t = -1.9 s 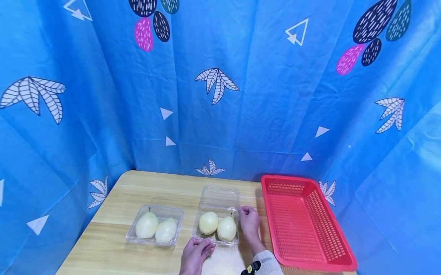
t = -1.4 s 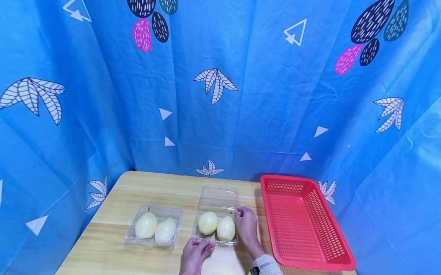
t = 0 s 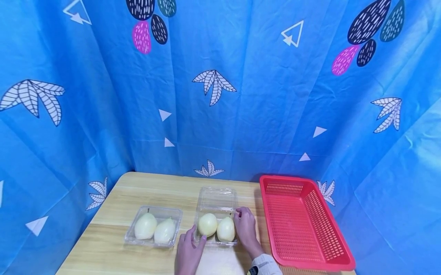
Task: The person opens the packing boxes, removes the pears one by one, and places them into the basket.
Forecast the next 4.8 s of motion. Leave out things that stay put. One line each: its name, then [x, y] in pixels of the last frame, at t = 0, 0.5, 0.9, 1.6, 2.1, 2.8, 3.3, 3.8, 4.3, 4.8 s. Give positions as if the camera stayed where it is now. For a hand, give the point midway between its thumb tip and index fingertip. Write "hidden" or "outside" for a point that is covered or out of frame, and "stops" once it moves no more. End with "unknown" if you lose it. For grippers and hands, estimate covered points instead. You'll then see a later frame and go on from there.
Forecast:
left hand: [197, 232] [193, 230] [192, 226] [192, 221] [193, 223] [194, 225] stops
right hand: [233, 214] [233, 214] [233, 213] [233, 213] [233, 214] [233, 213] [233, 213] [231, 217] [227, 223] [223, 229]

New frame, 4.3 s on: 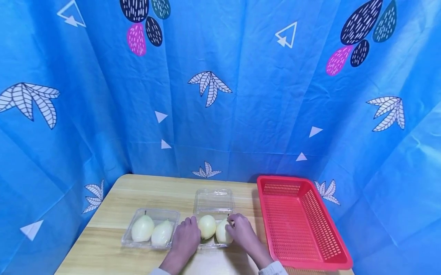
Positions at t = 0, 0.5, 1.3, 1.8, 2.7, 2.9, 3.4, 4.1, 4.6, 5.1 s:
pale yellow pear: [224, 231] [223, 231] [221, 229] [221, 228] [223, 221] [226, 219] [237, 214] [258, 206] [268, 203] [274, 203]
right hand: [225, 224] [221, 230] [219, 231] [218, 230] [220, 222] [222, 220] [234, 215] [254, 207] [265, 203] [271, 203]

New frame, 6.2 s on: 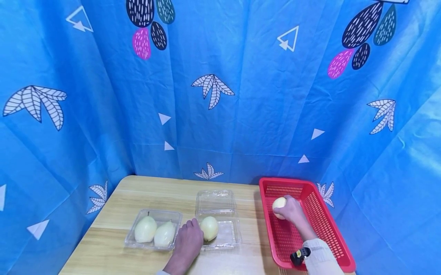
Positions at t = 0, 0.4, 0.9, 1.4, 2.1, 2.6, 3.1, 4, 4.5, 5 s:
right hand: [278, 205] [276, 205] [275, 205] [275, 205] [273, 204] [273, 200] [261, 197] [234, 206] [218, 216] [213, 223]

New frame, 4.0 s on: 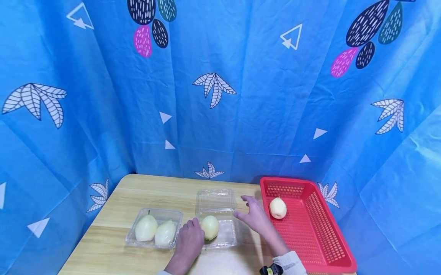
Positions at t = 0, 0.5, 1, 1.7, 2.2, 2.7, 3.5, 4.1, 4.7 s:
pale yellow pear: [209, 227] [209, 227] [209, 227] [209, 226] [208, 225] [209, 225] [210, 225] [218, 219] [229, 206]
right hand: [235, 206] [219, 216] [213, 223] [208, 228] [207, 228] [206, 228] [208, 229] [217, 223] [228, 209]

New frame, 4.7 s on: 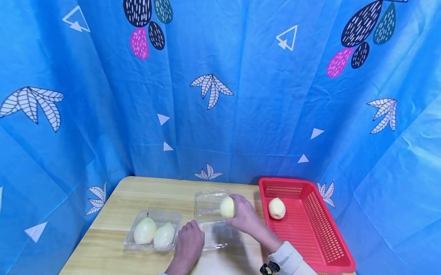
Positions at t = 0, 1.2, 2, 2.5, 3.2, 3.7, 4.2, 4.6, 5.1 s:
pale yellow pear: [228, 207] [263, 189] [280, 190] [285, 194] [291, 200] [292, 205] [291, 208] stops
right hand: [227, 210] [261, 190] [279, 191] [284, 195] [290, 200] [292, 207] [291, 211] stops

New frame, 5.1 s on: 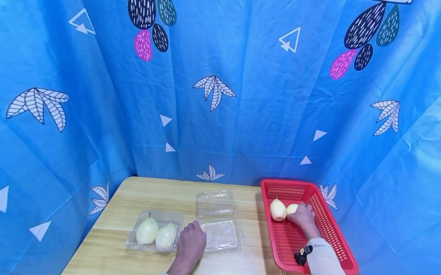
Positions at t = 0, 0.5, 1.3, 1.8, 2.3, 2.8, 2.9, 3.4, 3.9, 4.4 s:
right hand: [294, 214] [293, 212] [282, 201] [271, 195] [257, 198] [244, 208] [242, 210] [234, 218] [234, 224] [237, 224]

